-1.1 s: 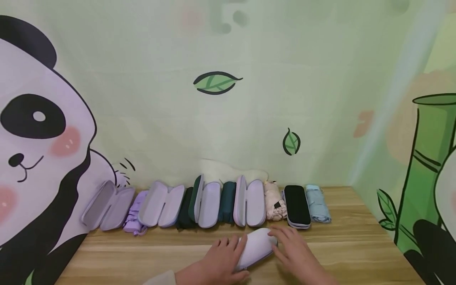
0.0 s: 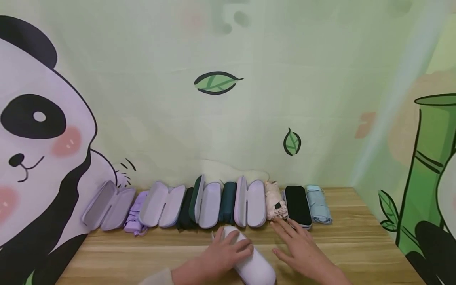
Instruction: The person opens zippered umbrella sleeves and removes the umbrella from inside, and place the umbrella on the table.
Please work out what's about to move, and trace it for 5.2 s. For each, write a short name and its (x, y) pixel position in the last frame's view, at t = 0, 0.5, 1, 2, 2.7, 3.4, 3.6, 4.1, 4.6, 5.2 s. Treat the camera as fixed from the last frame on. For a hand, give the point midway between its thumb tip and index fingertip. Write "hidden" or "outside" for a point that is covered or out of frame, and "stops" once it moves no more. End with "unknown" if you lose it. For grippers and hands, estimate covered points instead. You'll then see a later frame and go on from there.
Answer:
white zippered umbrella case: (248, 257) (247, 255) (239, 250) (231, 251) (219, 259) (221, 260) stops
left hand: (240, 248) (267, 274) (253, 265) (231, 262) (214, 270) (219, 266) stops
right hand: (266, 227) (265, 227) (266, 227) (259, 229) (237, 238) (225, 240) (225, 239) (226, 237) (227, 236) (230, 233)

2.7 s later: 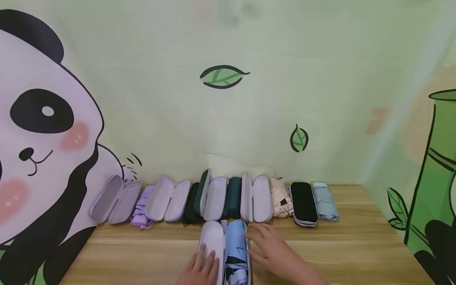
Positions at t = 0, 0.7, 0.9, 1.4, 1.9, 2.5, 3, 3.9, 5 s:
white zippered umbrella case: (224, 254) (226, 255) (227, 255) (228, 254) (227, 255) (228, 255) (229, 253) (231, 253) (242, 258)
blue folded umbrella with dark pattern: (237, 253) (241, 253) (242, 253) (244, 254) (246, 254) (247, 253) (266, 243) (269, 256) (283, 265)
left hand: (219, 265) (224, 261) (224, 262) (224, 261) (224, 261) (225, 262) (226, 263) (240, 256) (280, 267)
right hand: (242, 234) (230, 236) (230, 234) (231, 233) (232, 232) (235, 229) (252, 222) (261, 227) (291, 227)

